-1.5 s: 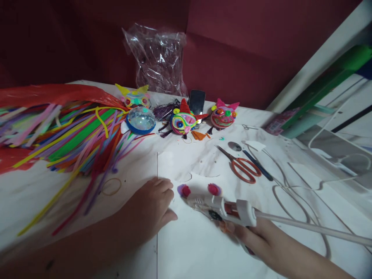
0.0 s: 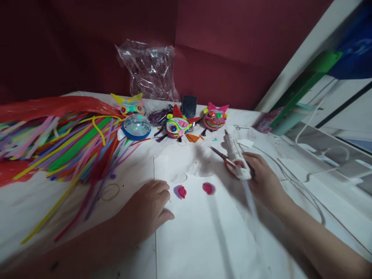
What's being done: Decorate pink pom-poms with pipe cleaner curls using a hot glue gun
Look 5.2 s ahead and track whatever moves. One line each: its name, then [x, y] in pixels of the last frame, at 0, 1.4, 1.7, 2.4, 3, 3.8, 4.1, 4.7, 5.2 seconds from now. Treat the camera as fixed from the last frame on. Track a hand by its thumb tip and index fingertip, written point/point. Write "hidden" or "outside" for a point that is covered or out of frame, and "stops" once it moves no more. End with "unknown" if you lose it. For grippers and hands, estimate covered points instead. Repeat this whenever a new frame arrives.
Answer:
left hand: [169, 213]/[165, 210] [167, 192]/[168, 194] [170, 191]/[172, 191] [171, 189]/[178, 189] [175, 191]/[179, 190] [173, 190]/[177, 191] [173, 190]/[179, 190] [172, 191]/[176, 189] [174, 191]/[179, 191]

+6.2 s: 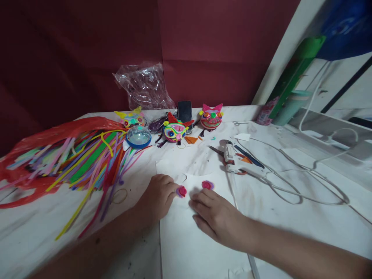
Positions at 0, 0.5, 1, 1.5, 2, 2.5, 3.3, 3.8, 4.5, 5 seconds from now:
white paper sheet with two pink pom-poms: [198, 224] [198, 224] [198, 224] [198, 224] [198, 224] [185, 205] [186, 211] [185, 210] [185, 212] [186, 214]
left hand: [174, 192]/[180, 190] [174, 191]/[181, 190] [174, 192]/[181, 190] [163, 184]/[164, 174] [154, 174]/[154, 160] [153, 166]/[149, 162] [167, 180]/[167, 173] [164, 179]/[165, 173] [168, 179]/[166, 176] [169, 183]/[165, 179]
right hand: [195, 216]/[188, 208] [195, 215]/[188, 208] [196, 216]/[188, 208] [196, 217]/[187, 206] [205, 194]/[198, 177] [209, 175]/[213, 178] [206, 179]/[213, 183] [206, 179]/[211, 183] [206, 181]/[220, 184] [206, 181]/[219, 186]

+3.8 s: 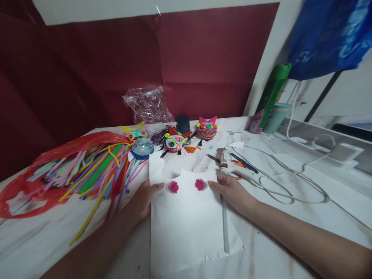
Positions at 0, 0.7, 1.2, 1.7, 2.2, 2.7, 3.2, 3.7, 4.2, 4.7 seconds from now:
white paper sheet with two pink pom-poms: [188, 214] [188, 216] [189, 218] [191, 225] stops
left hand: [168, 184]/[169, 180] [172, 185]/[169, 183] [173, 188]/[169, 185] [169, 193]/[171, 197] [170, 193]/[172, 197] [175, 196]/[177, 189] [170, 197]/[175, 195] [163, 187]/[165, 193] [166, 194]/[168, 196] [165, 193]/[167, 197]
right hand: [206, 183]/[210, 187] [205, 184]/[218, 188] [206, 184]/[218, 189] [210, 188]/[207, 179] [205, 203]/[198, 198] [212, 191]/[205, 188] [224, 174]/[226, 179] [225, 170]/[229, 176] [179, 202]/[177, 197] [223, 139]/[227, 144]

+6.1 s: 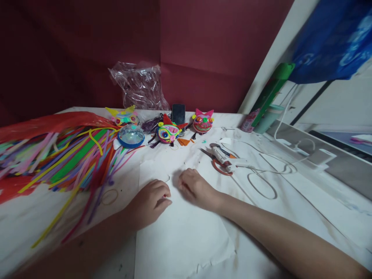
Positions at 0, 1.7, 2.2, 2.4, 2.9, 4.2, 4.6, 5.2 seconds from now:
purple pipe cleaner: hidden hidden hidden hidden [101, 193] [101, 193] [101, 193] [128, 186]
left hand: [167, 198]/[169, 200] [171, 215]/[174, 209] [163, 193]/[167, 198] [152, 189]/[152, 189] [93, 195]/[83, 199] [97, 177]/[93, 172] unknown

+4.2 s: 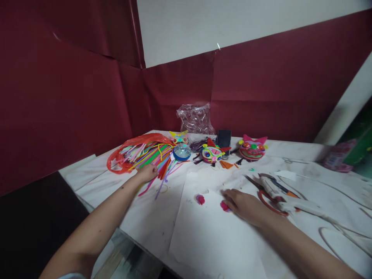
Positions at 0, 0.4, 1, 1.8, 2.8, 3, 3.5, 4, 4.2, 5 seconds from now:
purple pipe cleaner: [164, 177] [164, 177] [178, 180] [175, 188] [176, 194] [176, 194] [181, 190] [181, 188] stops
right hand: [227, 200]/[224, 198] [226, 200]/[225, 199] [216, 193]/[212, 192] [210, 194]/[209, 197] [209, 199]/[205, 201] [209, 200]/[203, 201] [207, 199]/[202, 201] [206, 198]/[202, 200] stops

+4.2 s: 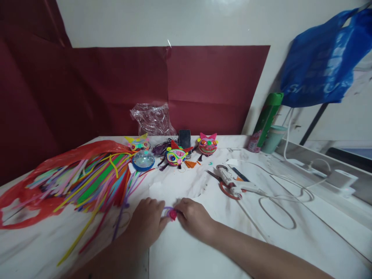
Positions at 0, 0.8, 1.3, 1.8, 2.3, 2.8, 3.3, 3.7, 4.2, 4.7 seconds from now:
purple pipe cleaner: [146, 209] [147, 211] [147, 210] [147, 209] [147, 210] [147, 212] [147, 213] [150, 215] [145, 210] [142, 215]
left hand: [166, 217]/[164, 210] [170, 214]/[172, 211] [162, 211]/[170, 209] [156, 209]/[162, 211] [158, 207]/[161, 213] [159, 208]/[163, 213] [160, 208]/[164, 211] [162, 210]/[164, 215] [156, 214]/[159, 216] [159, 209]/[159, 213]

